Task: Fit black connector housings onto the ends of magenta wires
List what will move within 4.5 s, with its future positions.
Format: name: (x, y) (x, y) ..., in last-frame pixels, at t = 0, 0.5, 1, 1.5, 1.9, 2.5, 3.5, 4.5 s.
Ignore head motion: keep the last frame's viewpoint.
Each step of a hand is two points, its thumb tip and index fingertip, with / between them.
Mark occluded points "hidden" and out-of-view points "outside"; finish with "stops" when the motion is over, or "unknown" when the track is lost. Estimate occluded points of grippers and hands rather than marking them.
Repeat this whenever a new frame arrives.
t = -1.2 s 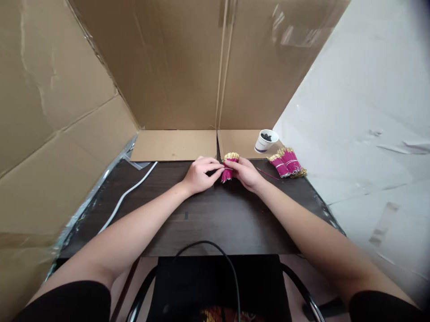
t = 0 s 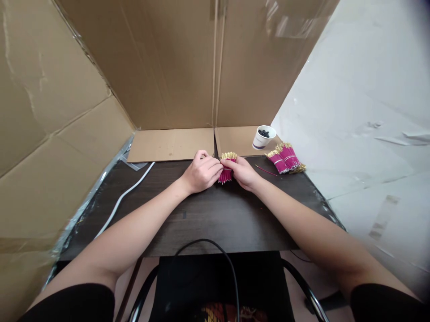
bundle of magenta wires: (226, 167) (230, 165) (230, 164) (240, 159) (250, 156) (232, 182) (226, 189) (229, 195)
white rubber band: (226, 169) (229, 169) (228, 171) (231, 172) (211, 164) (182, 151) stops
left hand: (222, 169)/(223, 170) (221, 171)/(221, 173) (221, 172)/(220, 175) (225, 176)/(225, 178) (209, 164)/(208, 166) (183, 153)/(177, 143) (206, 162)/(205, 160) (213, 168)/(215, 169)
right hand: (219, 161)/(221, 160) (223, 154)/(225, 156) (222, 156)/(225, 157) (240, 137)/(243, 149) (243, 135)/(247, 145) (217, 188)/(224, 183) (219, 202)/(220, 185) (224, 188)/(225, 187)

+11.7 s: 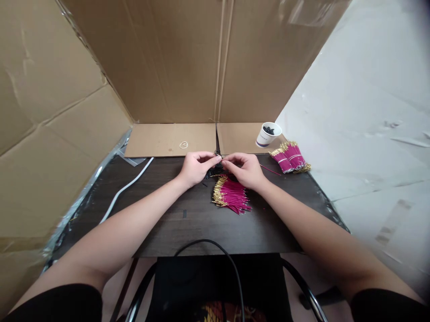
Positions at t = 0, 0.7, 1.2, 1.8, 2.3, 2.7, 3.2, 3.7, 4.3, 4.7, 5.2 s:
left hand: (223, 159)/(218, 163) (220, 157)/(217, 159) (214, 156)/(212, 159) (218, 170)/(217, 172) (221, 168)/(221, 170) (213, 155)/(214, 158) (215, 157)/(216, 158) (215, 157)/(217, 158) (215, 157)/(216, 159) (217, 160)/(218, 161) (217, 161)/(217, 161)
right hand: (219, 164)/(221, 164) (220, 163)/(220, 164) (228, 158)/(229, 161) (219, 165)/(220, 165) (220, 163)/(223, 163) (226, 157)/(227, 159) (227, 156)/(227, 158) (228, 157)/(228, 158) (230, 159)/(227, 159) (227, 160)/(225, 161) (224, 160)/(223, 162)

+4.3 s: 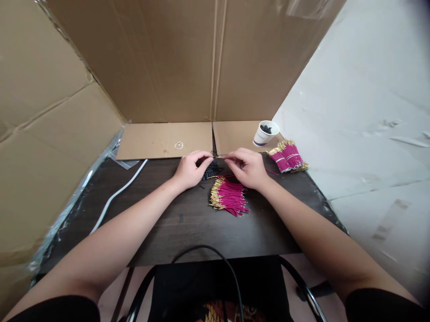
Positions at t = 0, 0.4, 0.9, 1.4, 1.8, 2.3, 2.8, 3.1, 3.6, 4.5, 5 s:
single magenta wire: (226, 157) (225, 158) (223, 160) (223, 158) (224, 158) (232, 154) (243, 165) hidden hidden hidden hidden
single magenta wire: hidden hidden hidden hidden hidden (221, 176) (221, 176) (221, 176) (221, 175) (222, 173) (218, 161)
black connector housing: (214, 157) (216, 158) (216, 160) (216, 159) (216, 159) (220, 157) (238, 159) hidden hidden hidden hidden
black connector housing: hidden hidden hidden hidden hidden hidden hidden hidden hidden (202, 143) (207, 154)
left hand: (211, 158)/(212, 159) (214, 161)/(214, 162) (214, 162)/(214, 162) (213, 160)/(213, 161) (213, 161)/(213, 161) (208, 163)/(209, 157) (208, 164)/(208, 160) (208, 160)/(208, 161) (213, 149)/(215, 151) (201, 136)/(201, 139) (207, 154)/(206, 151)
right hand: (227, 159)/(224, 159) (224, 161)/(222, 161) (221, 161)/(220, 163) (223, 160)/(221, 161) (223, 160)/(221, 162) (232, 155)/(231, 156) (243, 164)/(249, 168) (240, 163)/(245, 166) (229, 175)/(229, 174) (230, 174)/(233, 177) (223, 166)/(219, 162)

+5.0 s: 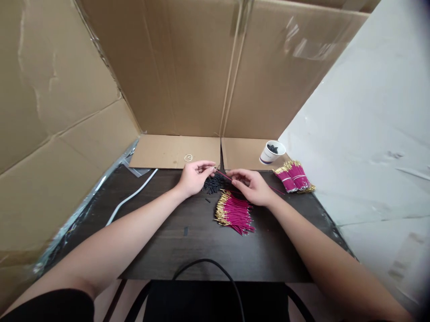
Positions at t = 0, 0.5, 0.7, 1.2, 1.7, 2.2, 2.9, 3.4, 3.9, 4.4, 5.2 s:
left hand: (216, 169)/(215, 165) (213, 169)/(214, 169) (213, 170)/(214, 169) (214, 170)/(215, 169) (218, 173)/(220, 172) stops
right hand: (231, 181)/(226, 177) (230, 173)/(232, 178) stops

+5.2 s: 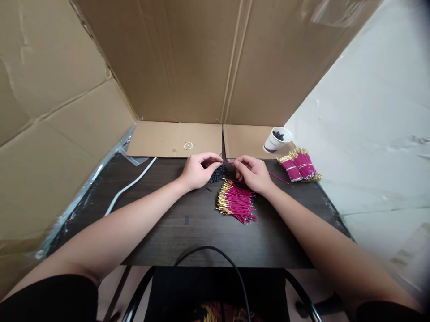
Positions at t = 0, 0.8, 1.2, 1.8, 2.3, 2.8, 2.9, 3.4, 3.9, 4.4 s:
bundle of magenta wires: (236, 201) (236, 201) (236, 201) (236, 201) (236, 201) (236, 201) (236, 201) (236, 201) (236, 209) (239, 225)
single magenta wire: (230, 161) (250, 151) (262, 160) (258, 176) hidden hidden hidden hidden hidden hidden
single magenta wire: hidden (236, 181) (236, 181) (236, 181) (234, 179) (233, 179) (234, 179) (229, 168) (225, 177) (226, 178)
black connector housing: (223, 161) (239, 148) (251, 161) (252, 167) hidden hidden hidden hidden hidden hidden
right hand: (232, 161)/(234, 167) (254, 154)/(254, 157) (267, 165)/(269, 167) (262, 176)/(263, 180) (236, 178)/(233, 178) (233, 178)/(236, 182) (235, 177)/(236, 180) (232, 168)/(232, 166) (226, 179)/(227, 177) (226, 185)/(228, 181)

